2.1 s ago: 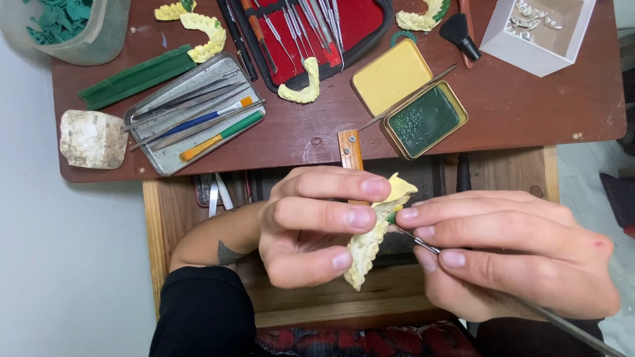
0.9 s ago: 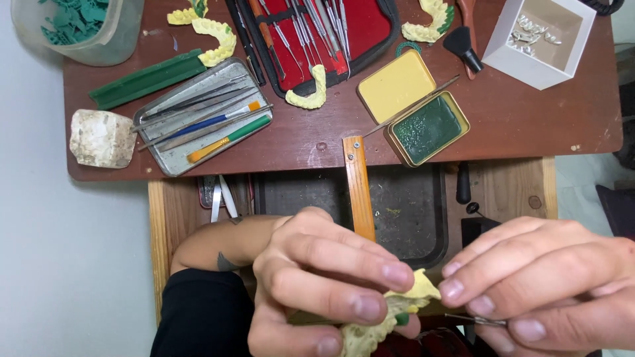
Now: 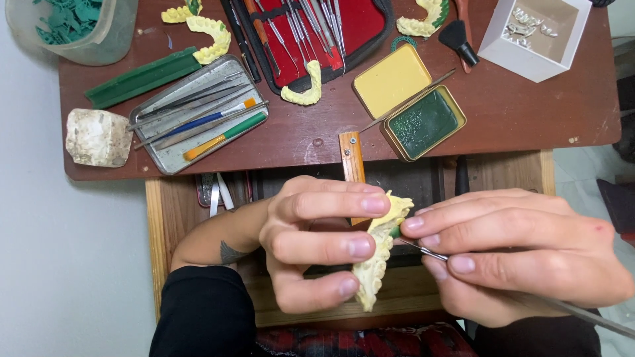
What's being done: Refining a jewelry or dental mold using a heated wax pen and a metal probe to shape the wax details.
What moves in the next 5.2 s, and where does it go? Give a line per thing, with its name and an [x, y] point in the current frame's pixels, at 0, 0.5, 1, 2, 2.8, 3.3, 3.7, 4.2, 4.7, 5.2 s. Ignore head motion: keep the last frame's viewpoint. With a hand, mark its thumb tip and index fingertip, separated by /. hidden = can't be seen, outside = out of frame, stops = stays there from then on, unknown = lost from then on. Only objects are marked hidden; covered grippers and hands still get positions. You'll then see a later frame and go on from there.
pale yellow full dental cast: [378, 248] [370, 235] [368, 241] [374, 239] [374, 230] [373, 227] [373, 227] [411, 200] stops
flat-handled steel scalpel: [526, 296] [517, 311] [489, 310] [499, 308] [498, 299] [496, 298] [499, 298] [534, 282] [522, 295] [521, 294]
small green wax tooth cap: [395, 232] [397, 233] [393, 228] [396, 223] [398, 217] [396, 215] [397, 217] [399, 228] stops
left hand: [362, 273]/[349, 283] [357, 240]/[334, 253] [346, 255]/[349, 273] [346, 249]/[358, 270] [346, 233]/[356, 256] [344, 227]/[352, 254] [346, 228]/[350, 253] [393, 256]/[391, 161] [388, 256]/[398, 161] [390, 255]/[401, 162]
right hand: [420, 257]/[457, 265] [424, 267]/[444, 269] [404, 268]/[436, 273] [407, 255]/[438, 267] [408, 247]/[440, 259] [409, 253]/[438, 257] [411, 251]/[443, 259] [443, 246]/[451, 248] [430, 250]/[436, 239] [433, 258]/[442, 253]

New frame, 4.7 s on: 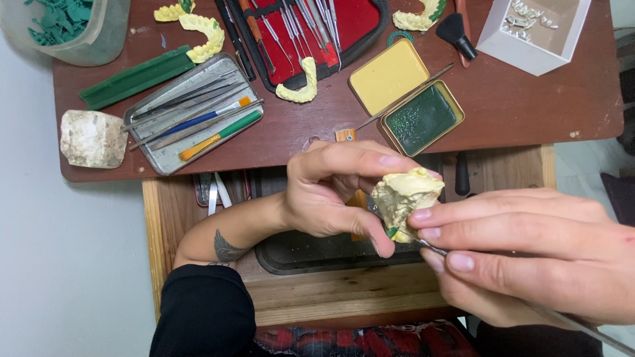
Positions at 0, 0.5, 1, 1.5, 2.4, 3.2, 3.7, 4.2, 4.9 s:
left hand: [383, 258]/[390, 163] [385, 258]/[393, 163] [380, 250]/[404, 158] [374, 244]/[411, 155] [376, 242]/[414, 155] [374, 244]/[414, 157] [371, 245]/[414, 159] [371, 244]/[411, 160] [376, 239]/[410, 157]
right hand: [425, 252]/[430, 242] [427, 261]/[435, 257] [429, 264]/[438, 264] [428, 262]/[444, 259] [430, 260]/[446, 262] [427, 260]/[445, 266] [428, 261]/[445, 264] [425, 256]/[440, 263] [427, 247]/[439, 254]

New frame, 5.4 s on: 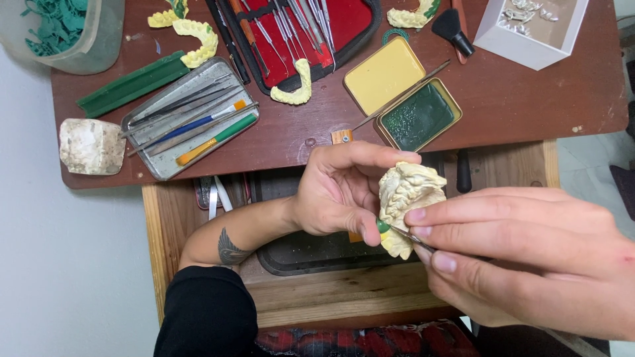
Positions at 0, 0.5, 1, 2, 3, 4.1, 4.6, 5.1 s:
pale yellow full dental cast: [407, 206] [406, 206] [407, 208] [405, 207] [399, 207] [365, 198] [337, 176] [300, 154]
flat-handled steel scalpel: [503, 299] [504, 301] [510, 296] [510, 296] [518, 294] [570, 214] [433, 87] [384, 80]
small green wax tooth cap: [383, 226] [383, 227] [383, 229] [381, 229] [383, 234] [359, 226] [353, 197] [331, 175]
left hand: [370, 242]/[405, 157] [368, 242]/[406, 157] [369, 244]/[405, 157] [369, 244]/[404, 159] [369, 251]/[394, 164] [349, 250]/[350, 155] [363, 209]/[314, 162] [336, 196]/[275, 120]
right hand: [424, 264]/[433, 263] [424, 265]/[433, 264] [418, 258]/[436, 267] [420, 260]/[434, 262] [420, 246]/[421, 238] [491, 181]/[520, 182] [452, 60]/[446, 57] [432, 48]/[415, 39]

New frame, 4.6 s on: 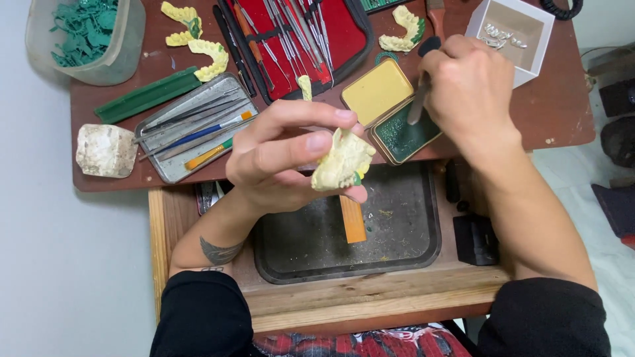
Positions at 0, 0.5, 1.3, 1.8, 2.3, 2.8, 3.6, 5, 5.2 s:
pale yellow full dental cast: [342, 162] [313, 141] [270, 125] [268, 126] [272, 126] [210, 119] [223, 104] [330, 222] [337, 224]
flat-handled steel scalpel: [421, 95] [379, 90] [363, 91] stops
small green wax tooth cap: [356, 179] [338, 159] [299, 139] [298, 140] [300, 141] [249, 123] [252, 108] [354, 218] [361, 221]
left hand: [363, 195]/[325, 145] [341, 180]/[295, 110] [308, 157]/[234, 104] [305, 160]/[230, 103] [310, 161]/[240, 104] [259, 138]/[159, 107] [272, 121]/[181, 83] [357, 236]/[303, 228] [354, 234]/[310, 225]
right hand: [437, 80]/[431, 77] [419, 69]/[404, 61] [316, 56]/[323, 33] [318, 42]/[311, 37] [307, 39]/[304, 27] [326, 27]/[315, 21] [291, 52]/[304, 17] [402, 235]/[431, 235] [403, 231]/[431, 233]

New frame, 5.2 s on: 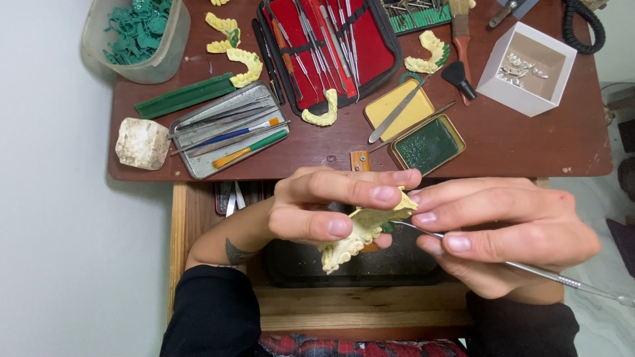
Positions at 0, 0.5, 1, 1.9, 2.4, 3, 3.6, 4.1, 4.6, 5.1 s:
pale yellow full dental cast: [364, 228] [364, 219] [362, 210] [371, 236] [369, 232] [360, 232] [383, 201] [378, 193] [337, 147] [335, 142]
double-ended steel wax carver: [518, 265] [504, 242] [506, 225] [492, 278] [479, 281] [481, 269] [496, 232] [526, 233] [537, 216] [540, 212]
small green wax tooth cap: [387, 227] [386, 219] [384, 212] [388, 213] [386, 208] [381, 208] [407, 206] [417, 214] [428, 209] [435, 213]
left hand: [377, 240]/[344, 226] [355, 226]/[381, 190] [381, 226]/[346, 209] [360, 242]/[353, 259] [357, 241]/[352, 254] [344, 247]/[338, 251] [401, 240]/[377, 170] [397, 238]/[367, 165] [326, 161]/[340, 142] [323, 153]/[330, 138]
right hand: [424, 242]/[453, 245] [417, 231]/[442, 232] [419, 222]/[448, 222] [410, 242]/[433, 247] [404, 239]/[428, 251] [425, 244]/[447, 248] [405, 218]/[481, 232] [414, 227]/[493, 232] [422, 218]/[507, 213] [428, 221]/[508, 212]

